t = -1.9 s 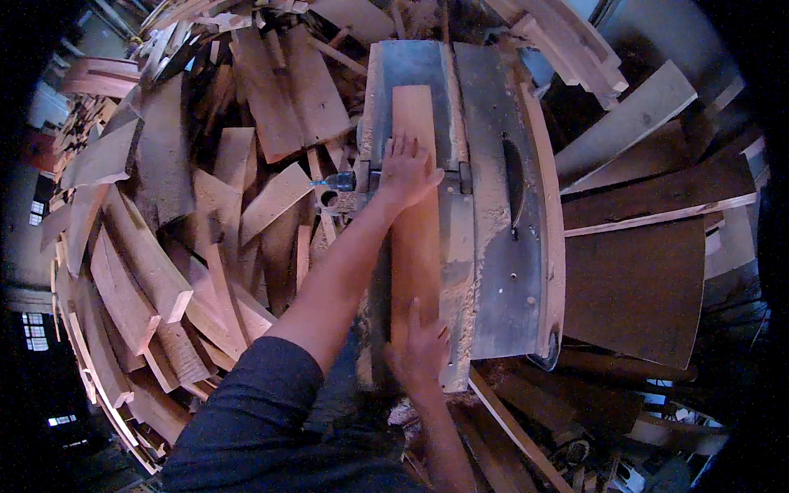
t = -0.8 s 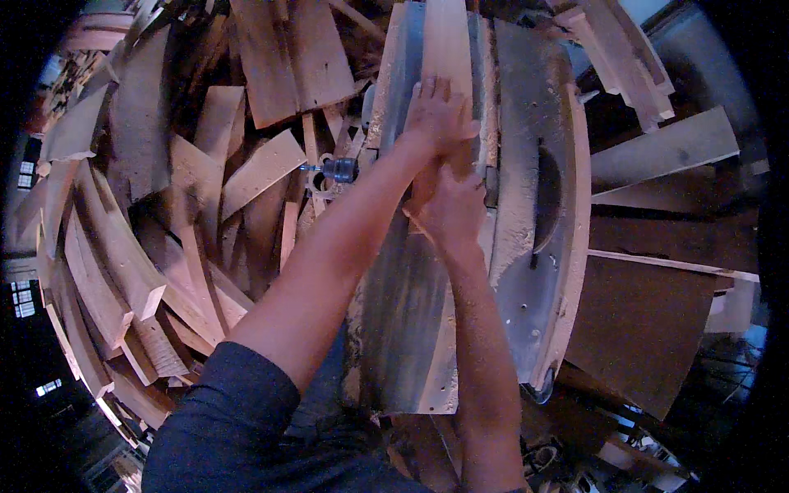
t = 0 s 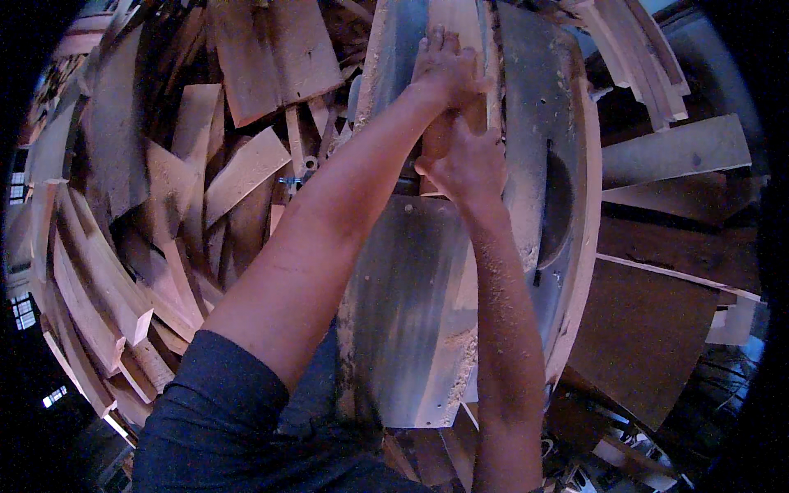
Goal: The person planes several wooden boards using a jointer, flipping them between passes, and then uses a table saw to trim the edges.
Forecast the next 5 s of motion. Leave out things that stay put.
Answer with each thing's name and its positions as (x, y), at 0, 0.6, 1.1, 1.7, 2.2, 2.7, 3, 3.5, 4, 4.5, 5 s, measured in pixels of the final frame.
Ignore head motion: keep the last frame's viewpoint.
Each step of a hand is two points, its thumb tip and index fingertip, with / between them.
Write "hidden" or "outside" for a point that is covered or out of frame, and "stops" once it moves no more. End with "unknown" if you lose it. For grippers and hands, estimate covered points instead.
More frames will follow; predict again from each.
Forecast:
long reddish wooden board: (454, 62) (437, 136) (449, 346) (430, 411) (380, 382) (365, 333) (373, 321) (378, 314) (382, 301) (391, 279) (392, 245)
left hand: (492, 82)/(469, 53) (411, 133)/(417, 125) (432, 305)/(459, 299) (410, 400)/(422, 389) (409, 352)/(388, 334) (389, 285)/(372, 268) (401, 272)/(387, 254) (410, 259)/(395, 241) (413, 237)/(398, 215) (420, 206)/(407, 186) (420, 160)/(408, 143)
right hand: (429, 166)/(461, 114) (430, 268)/(461, 208) (459, 439)/(452, 402) outside/(419, 466) (363, 459)/(389, 446) (347, 430)/(371, 415) (346, 426)/(373, 408) (349, 418)/(375, 399) (351, 411)/(381, 392) (352, 394)/(385, 373) (359, 377)/(385, 353)

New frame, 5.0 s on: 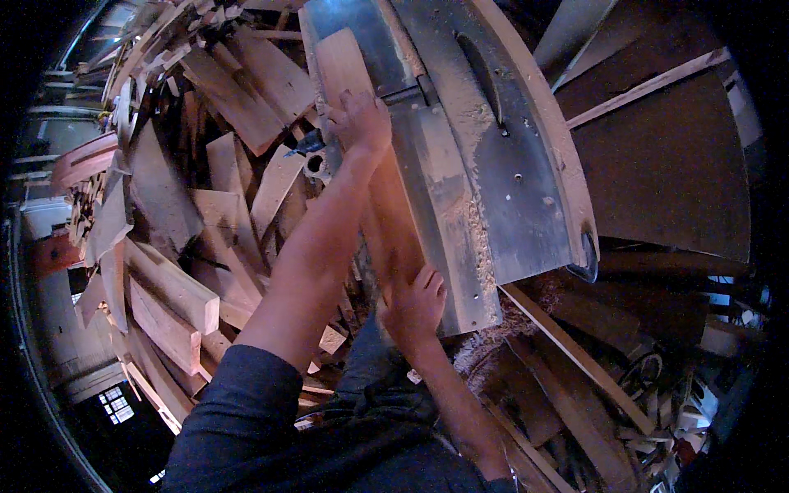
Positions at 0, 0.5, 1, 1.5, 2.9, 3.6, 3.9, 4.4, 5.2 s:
long reddish wooden board: (377, 166) (369, 141) (363, 112) (363, 80) (356, 32) (374, 93) (413, 181) (478, 290) (426, 279)
left hand: (377, 104)/(364, 98) (371, 81)/(359, 74) (367, 59)/(358, 50) (365, 30)/(355, 29) outside (358, 225)/(368, 217) (367, 157)/(398, 152) (447, 279)/(473, 269) (436, 242)/(407, 227)
right hand: (394, 296)/(406, 260) (377, 270)/(406, 241) (373, 228)/(389, 185) (367, 186)/(379, 135) (341, 106)/(358, 66) (445, 170)/(435, 162) (486, 295)/(452, 276) (525, 405)/(518, 379) (435, 397)/(450, 369)

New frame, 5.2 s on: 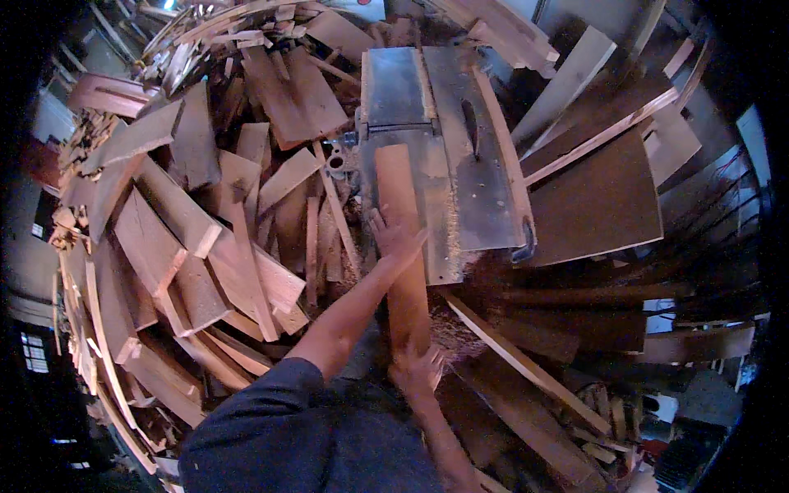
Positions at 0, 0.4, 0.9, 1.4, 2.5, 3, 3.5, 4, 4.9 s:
long reddish wooden board: (403, 253) (390, 239) (387, 216) (387, 203) (392, 181) (390, 164) (392, 150) (392, 133) (389, 107)
left hand: (414, 231)/(396, 215) (405, 214)/(392, 201) (398, 192)/(388, 184) (398, 181)/(388, 172) (402, 157)/(393, 147) (403, 141)/(394, 135) (403, 125)/(395, 118) (404, 109)/(397, 103) (408, 85)/(399, 79)
right hand: (392, 368)/(410, 337) (380, 361)/(394, 334) (376, 332)/(386, 310) (375, 316)/(388, 291) (375, 278)/(386, 255) (374, 254)/(385, 232) (372, 234)/(385, 208) (371, 205)/(385, 185) (371, 161)/(386, 138)

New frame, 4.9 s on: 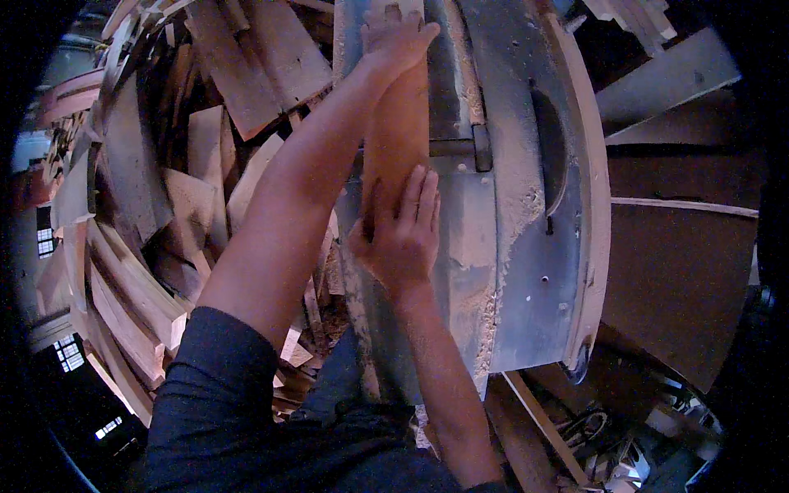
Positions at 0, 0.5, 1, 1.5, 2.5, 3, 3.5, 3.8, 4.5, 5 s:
long reddish wooden board: (399, 89) (395, 67) (397, 50) (414, 30) (440, 394) (451, 416) (453, 416) (456, 408) (434, 429) (425, 453)
left hand: (435, 35)/(417, 20) (439, 74)/(422, 51) (442, 43)/(425, 31) (447, 30)/(432, 18) (415, 420)/(425, 386) (443, 432)/(450, 414) (441, 430)/(457, 416) (444, 417)/(459, 403) (419, 408)/(443, 393) (382, 403)/(433, 388)
right hand: (367, 219)/(392, 175) (363, 173)/(400, 125) (367, 131)/(403, 86) (377, 113)/(406, 66) (400, 488)/(431, 444) (434, 482)/(460, 478) (446, 489)/(467, 474) (451, 492)/(465, 475) outside outside

